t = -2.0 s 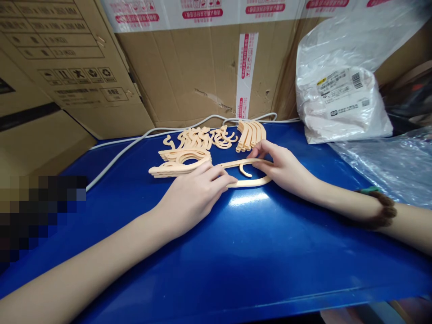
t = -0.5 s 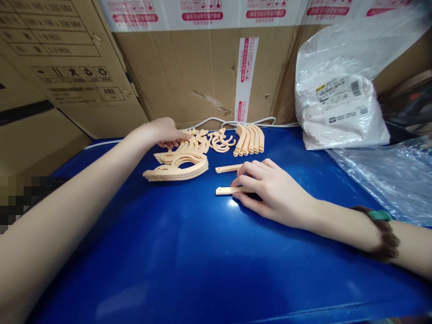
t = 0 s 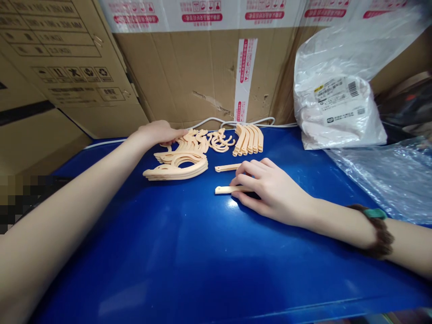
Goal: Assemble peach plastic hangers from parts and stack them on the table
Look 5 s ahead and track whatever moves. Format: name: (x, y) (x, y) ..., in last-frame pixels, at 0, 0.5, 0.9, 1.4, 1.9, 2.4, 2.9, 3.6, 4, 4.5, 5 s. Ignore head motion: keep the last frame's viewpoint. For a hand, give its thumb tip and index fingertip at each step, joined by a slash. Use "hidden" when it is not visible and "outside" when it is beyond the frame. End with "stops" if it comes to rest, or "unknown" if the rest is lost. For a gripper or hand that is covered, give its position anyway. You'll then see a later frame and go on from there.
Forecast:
peach folding hanger body with hook: (240, 178) (240, 178) (240, 179) (241, 178) (242, 170) (248, 170) (250, 174) (248, 175) (250, 175) stops
peach hanger end piece: (184, 144) (184, 144) (184, 144) (182, 137) (178, 93) (222, 179) (217, 192) stops
right hand: (235, 192)/(233, 191) (235, 192)/(234, 191) (234, 192)/(234, 191) (234, 192)/(233, 191) (235, 186)/(237, 187) (235, 193)/(236, 189) (239, 197)/(238, 194) (235, 201)/(233, 197) (234, 199)/(242, 198) (235, 195)/(242, 194) (236, 196)/(241, 195)

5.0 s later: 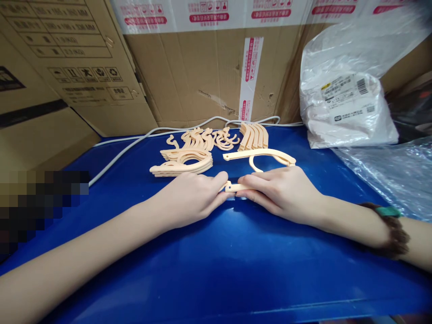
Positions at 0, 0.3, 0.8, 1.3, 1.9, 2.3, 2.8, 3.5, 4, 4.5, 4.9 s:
peach folding hanger body with hook: (257, 168) (256, 169) (255, 172) (257, 165) (256, 166) (255, 169) (255, 173) (255, 171) (255, 171) (253, 174) (249, 179)
peach hanger end piece: (223, 186) (226, 187) (226, 187) (223, 187) (225, 189) (229, 190) (230, 192) (225, 193) (224, 194) (223, 198) (226, 211)
left hand: (228, 192)/(214, 197) (227, 190)/(216, 192) (228, 191)/(215, 192) (233, 192)/(216, 194) (232, 191)/(217, 193) (233, 192)/(216, 193) (236, 196)/(218, 196) (230, 195)/(216, 200) (229, 196)/(216, 202) (231, 198)/(217, 205) (229, 213)/(223, 217)
right hand: (242, 191)/(246, 191) (241, 193)/(248, 192) (240, 194)/(249, 195) (244, 191)/(243, 185) (245, 193)/(242, 185) (245, 194)/(240, 191) (244, 198)/(253, 199) (242, 195)/(251, 194) (242, 196)/(249, 195) (242, 198)/(252, 197) (245, 209)/(257, 202)

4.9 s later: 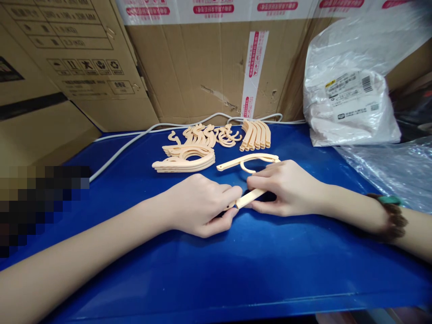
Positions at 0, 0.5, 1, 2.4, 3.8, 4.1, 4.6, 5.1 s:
peach folding hanger body with hook: (252, 176) (250, 170) (265, 179) (263, 177) (255, 185) (257, 187) (233, 192) (237, 181)
peach hanger end piece: (229, 206) (228, 202) (230, 195) (251, 186) (242, 186) (240, 177) (237, 175) (240, 172)
left hand: (231, 209)/(226, 212) (232, 204)/(222, 207) (229, 198)/(221, 201) (227, 188)/(240, 196) (238, 188)/(235, 187) (235, 186)/(234, 183) stops
right hand: (247, 204)/(259, 198) (251, 178)/(258, 182) (257, 154)/(267, 175) (265, 157)/(256, 162) (256, 182)/(259, 191) (257, 183)/(262, 190) (251, 199)/(250, 201) (243, 193)/(250, 182)

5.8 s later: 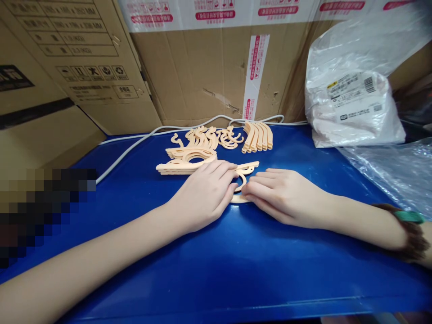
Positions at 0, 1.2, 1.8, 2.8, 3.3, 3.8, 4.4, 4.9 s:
peach folding hanger body with hook: (240, 186) (236, 184) (236, 185) (237, 183) (241, 182) (239, 178) stops
peach hanger end piece: (244, 170) (241, 169) (241, 169) (242, 167) (244, 166) (238, 163) stops
peach hanger end piece: hidden (197, 138) (198, 135) (291, 163) (278, 166) (280, 163) (285, 169) (276, 169)
left hand: (237, 186)/(238, 180) (231, 185)/(237, 177) (231, 184)/(237, 177) (239, 188)/(240, 178) (251, 207)/(249, 197) (249, 193)/(244, 193) (244, 188)/(243, 189) (244, 188)/(250, 188)
right hand: (248, 198)/(251, 199) (192, 138)/(201, 132) (197, 136)/(198, 129) (265, 142)/(262, 159) (265, 176)/(266, 173) (273, 164)/(269, 175) (270, 179)/(279, 191) (271, 177)/(271, 182)

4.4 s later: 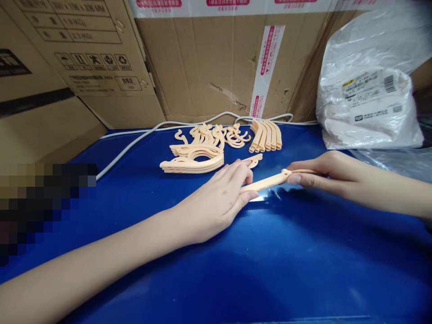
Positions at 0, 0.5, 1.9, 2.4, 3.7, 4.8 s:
peach folding hanger body with hook: (247, 178) (249, 177) (250, 181) (251, 182) (256, 194) (249, 202)
peach hanger end piece: (250, 163) (251, 164) (254, 169) (255, 170) (266, 181) (258, 177)
peach hanger end piece: (301, 172) (290, 171) (302, 184) (304, 187) (310, 207) (304, 217)
left hand: (256, 190)/(254, 192) (256, 191)/(260, 190) (257, 198)/(260, 193) (256, 198)/(256, 197) (261, 210)/(263, 211) (256, 200)/(258, 178)
right hand: (287, 182)/(293, 195) (285, 180)/(282, 185) (287, 191)/(306, 194) (285, 193)/(304, 195) (289, 215)/(320, 216) (285, 251)/(303, 227)

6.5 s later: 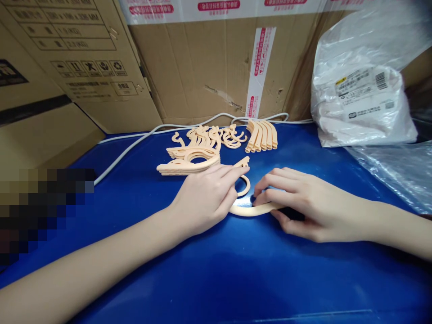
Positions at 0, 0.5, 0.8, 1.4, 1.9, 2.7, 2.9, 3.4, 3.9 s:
peach folding hanger body with hook: (243, 193) (247, 197) (247, 197) (267, 193) (265, 197) (264, 185) (264, 184) (263, 184) (260, 174)
peach hanger end piece: (242, 167) (242, 174) (241, 174) (247, 185) (246, 203) (244, 198) (244, 197) (243, 197) (239, 186)
peach hanger end piece: (265, 202) (259, 192) (259, 193) (275, 187) (265, 185) (261, 171) (261, 170) (259, 171) (256, 160)
left hand: (232, 185)/(246, 172) (226, 183)/(249, 175) (231, 182)/(248, 173) (242, 193)/(250, 171) (259, 221)/(252, 167) (260, 216)/(259, 165) (261, 216)/(260, 167) (258, 215)/(258, 167) (249, 196)/(254, 152)
right hand: (275, 213)/(264, 215) (276, 184)/(270, 188) (270, 188)/(261, 181) (264, 222)/(259, 179) (289, 213)/(249, 186) (273, 175)/(288, 187) (274, 174)/(286, 187) (271, 176)/(286, 189) (292, 141)/(278, 176)

